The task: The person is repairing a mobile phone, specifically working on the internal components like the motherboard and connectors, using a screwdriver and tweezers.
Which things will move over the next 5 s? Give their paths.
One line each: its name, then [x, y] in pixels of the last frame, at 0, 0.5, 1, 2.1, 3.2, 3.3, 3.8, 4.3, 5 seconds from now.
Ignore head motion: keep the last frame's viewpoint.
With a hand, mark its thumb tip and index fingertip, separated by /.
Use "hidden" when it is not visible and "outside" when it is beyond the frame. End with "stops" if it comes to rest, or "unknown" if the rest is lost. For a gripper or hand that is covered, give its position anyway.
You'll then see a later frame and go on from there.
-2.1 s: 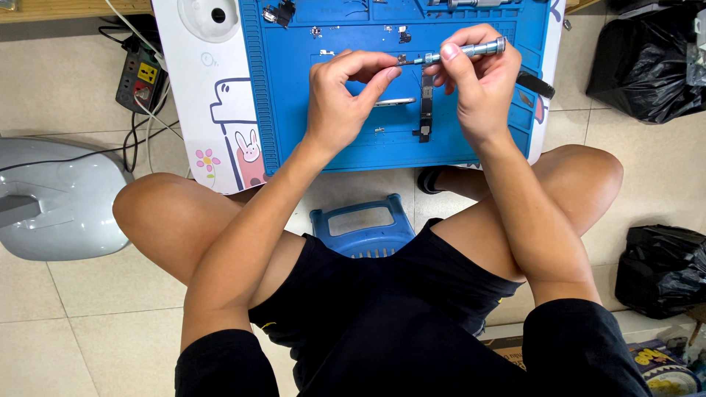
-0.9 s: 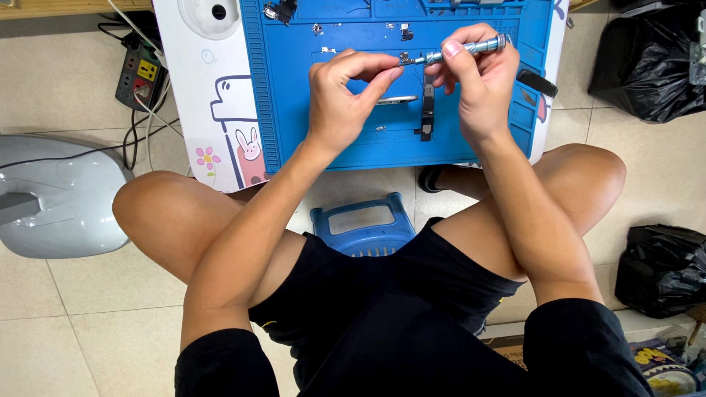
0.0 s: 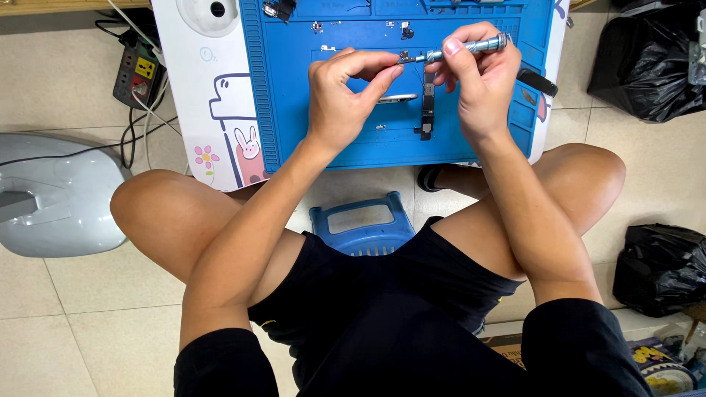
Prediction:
silver-blue precision screwdriver: [462, 50] [483, 32] [419, 87] [419, 88] [432, 94] [429, 94] [419, 92] stops
left hand: [401, 69]/[398, 59] [383, 56]/[384, 33] [380, 51]/[381, 43] [373, 90]/[376, 100] stops
right hand: [448, 39]/[444, 46] [482, 29]/[462, 25] [419, 93]/[410, 98] [415, 90]/[407, 95] [423, 84]/[430, 91] [417, 86]/[426, 91] [398, 87]/[414, 91] stops

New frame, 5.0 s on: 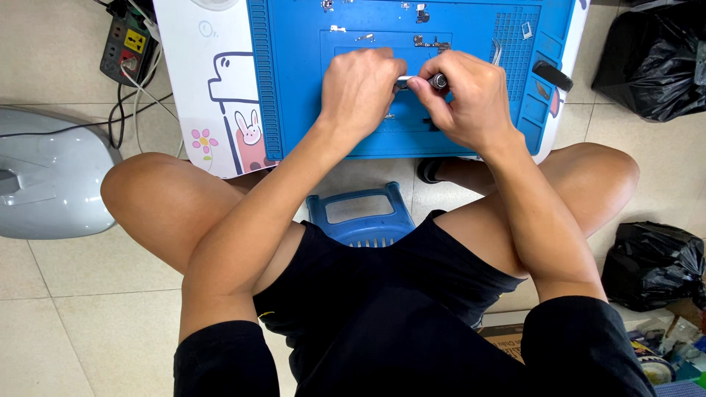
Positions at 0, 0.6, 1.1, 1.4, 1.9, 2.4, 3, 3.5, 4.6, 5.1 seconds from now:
silver-blue precision screwdriver: [432, 83] [430, 83] [425, 82] [416, 81] [413, 80] [415, 78] [407, 76] stops
right hand: [412, 76]/[426, 82] [410, 76]/[425, 82] [408, 76]/[421, 75] [415, 74]/[426, 76] [422, 77]/[420, 73] [423, 73]/[415, 69] [407, 69]/[411, 65] [409, 68]/[414, 66] [411, 73]/[411, 58] [404, 71]/[414, 60]

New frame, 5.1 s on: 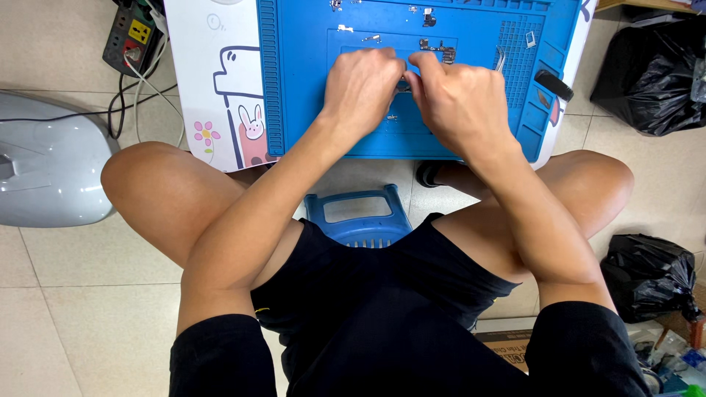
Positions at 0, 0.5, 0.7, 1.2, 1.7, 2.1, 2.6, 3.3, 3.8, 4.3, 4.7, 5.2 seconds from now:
silver-blue precision screwdriver: [413, 76] [412, 76] [411, 76] [411, 76] [411, 75] [410, 76] [411, 75] [408, 78] [409, 78] [414, 79] [415, 80] [432, 86]
right hand: [411, 72]/[421, 62] [411, 73]/[418, 59] [419, 74]/[416, 63] [414, 74]/[421, 68] [415, 76]/[418, 61] [422, 74]/[416, 65] [411, 69]/[419, 69] [425, 79]/[422, 81] [410, 73]/[427, 80] [425, 80]/[428, 82] [415, 75]/[426, 76] [421, 81]/[430, 71]

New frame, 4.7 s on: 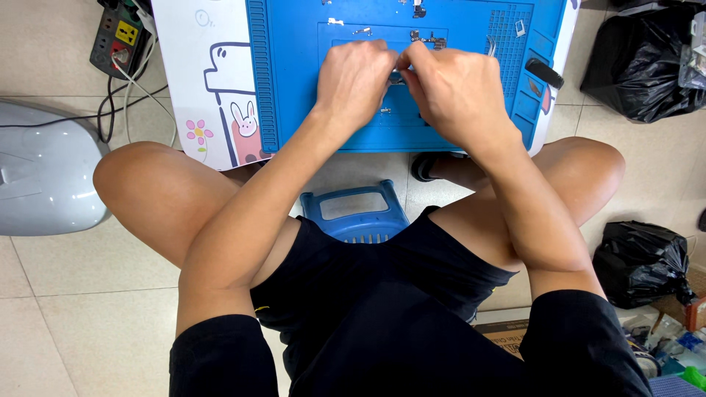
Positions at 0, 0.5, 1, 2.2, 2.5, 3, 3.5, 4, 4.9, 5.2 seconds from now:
silver-blue precision screwdriver: [406, 71] [424, 76] [457, 63] [431, 68] stops
left hand: [377, 63]/[377, 72] [378, 69]/[380, 73] [373, 71]/[380, 74] [382, 76]/[379, 75] stops
right hand: [406, 66]/[417, 66] [413, 71]/[421, 60] [452, 52]/[455, 61] [412, 63]/[422, 70] stops

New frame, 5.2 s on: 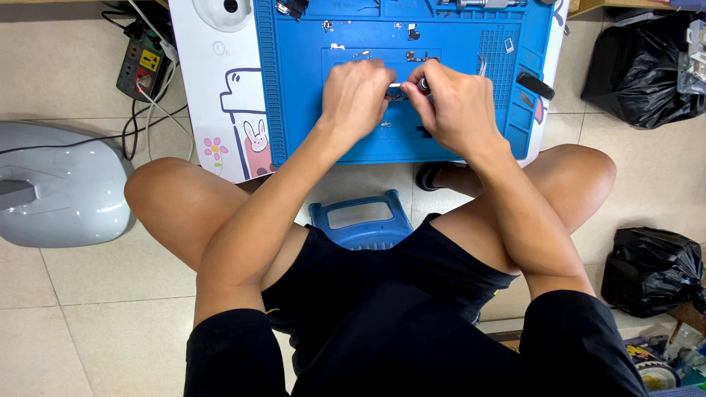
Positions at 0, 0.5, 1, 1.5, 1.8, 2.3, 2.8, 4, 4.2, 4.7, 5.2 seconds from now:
silver-blue precision screwdriver: [421, 85] [418, 85] [409, 88] [407, 90] [410, 90] [411, 96] [410, 93] [410, 86] [407, 91] [424, 84] [423, 82]
right hand: [405, 83]/[419, 85] [404, 84]/[417, 82] [404, 85]/[418, 85] [404, 87]/[418, 89] [409, 84]/[423, 85] [415, 98]/[420, 94] [413, 90]/[420, 87] [406, 80]/[421, 83] [404, 87]/[412, 79] [407, 89]/[415, 87] [416, 81]/[410, 76]

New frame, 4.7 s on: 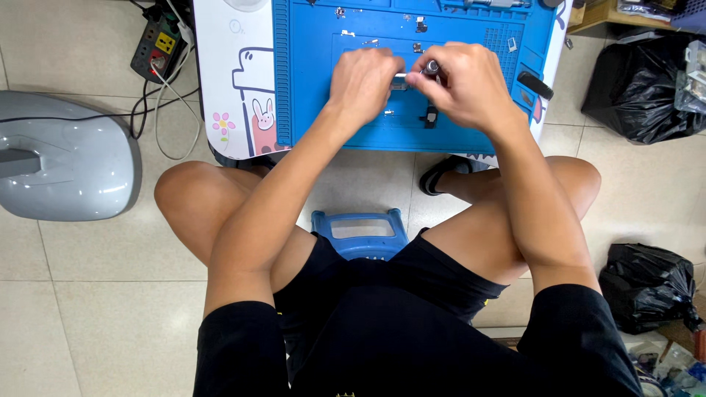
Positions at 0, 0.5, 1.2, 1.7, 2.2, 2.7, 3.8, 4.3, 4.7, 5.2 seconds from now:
silver-blue precision screwdriver: [428, 69] [428, 68] [430, 70] [428, 74] [427, 74] [427, 77] [452, 70] [485, 42] [471, 44] [468, 43]
opened silver phone body: [396, 82] [397, 77] [377, 77] [376, 79] [376, 79] [379, 82] [404, 80] stops
left hand: [383, 75]/[387, 78] [380, 70]/[391, 73] [300, 52]/[298, 47] [297, 58]/[295, 61] [294, 63]/[293, 63] [352, 44]/[352, 47] [405, 43]/[402, 45] [408, 46]/[406, 47] [410, 47]/[407, 49] [413, 48]/[411, 46]
right hand: [412, 73]/[419, 73] [421, 67]/[416, 62] [419, 72]/[414, 69] [418, 75]/[413, 70] [418, 74]/[412, 71] [418, 77]/[413, 73] [435, 57]/[427, 56] [506, 18]/[461, 38] [483, 22]/[447, 38] [483, 19]/[447, 37]

